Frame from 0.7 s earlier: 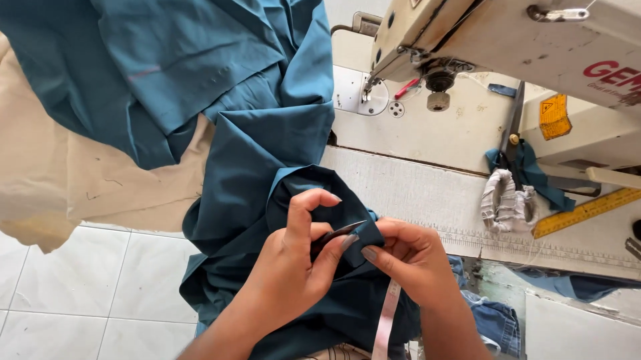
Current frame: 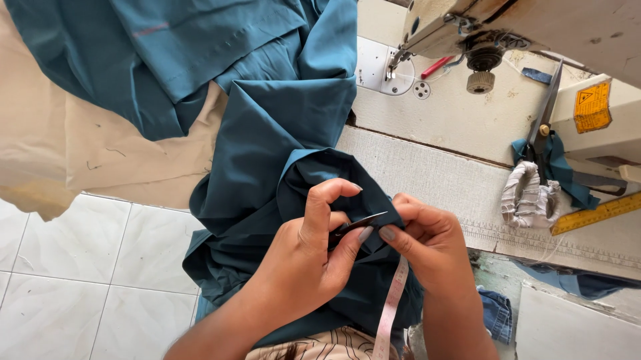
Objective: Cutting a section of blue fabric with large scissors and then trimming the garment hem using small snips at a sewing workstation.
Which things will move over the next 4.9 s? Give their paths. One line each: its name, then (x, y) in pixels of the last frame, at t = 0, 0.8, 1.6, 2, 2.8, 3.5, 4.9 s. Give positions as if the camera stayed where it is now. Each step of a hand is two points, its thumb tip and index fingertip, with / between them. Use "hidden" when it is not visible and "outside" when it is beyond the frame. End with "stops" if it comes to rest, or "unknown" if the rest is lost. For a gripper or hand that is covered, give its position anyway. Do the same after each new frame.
teal blue garment: (268, 140) (271, 140) (278, 143) (279, 142) (287, 134) (295, 143) (286, 146)
small black thread snips: (358, 223) (376, 235) (388, 234) (370, 226) (376, 163) (379, 209) (354, 207)
left hand: (362, 235)/(352, 194) (365, 218)/(366, 220) (384, 219)/(397, 219) (356, 222)/(379, 189) (413, 163)/(382, 176) (419, 210)/(402, 227) (375, 204)/(371, 171)
right hand: (383, 230)/(379, 223) (380, 288)/(334, 283) (409, 233)/(395, 219) (456, 226)/(425, 238) (426, 204)/(434, 178) (423, 222)/(424, 210) (450, 217)/(435, 212)

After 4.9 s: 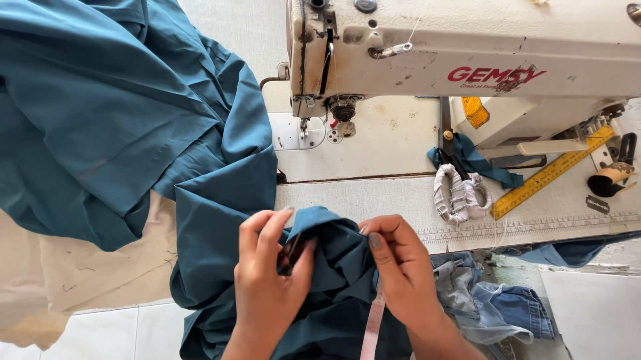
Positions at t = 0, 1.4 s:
small black thread snips: (290, 252) (278, 275)
right hand: (373, 235)/(363, 234) (342, 218)/(340, 208)

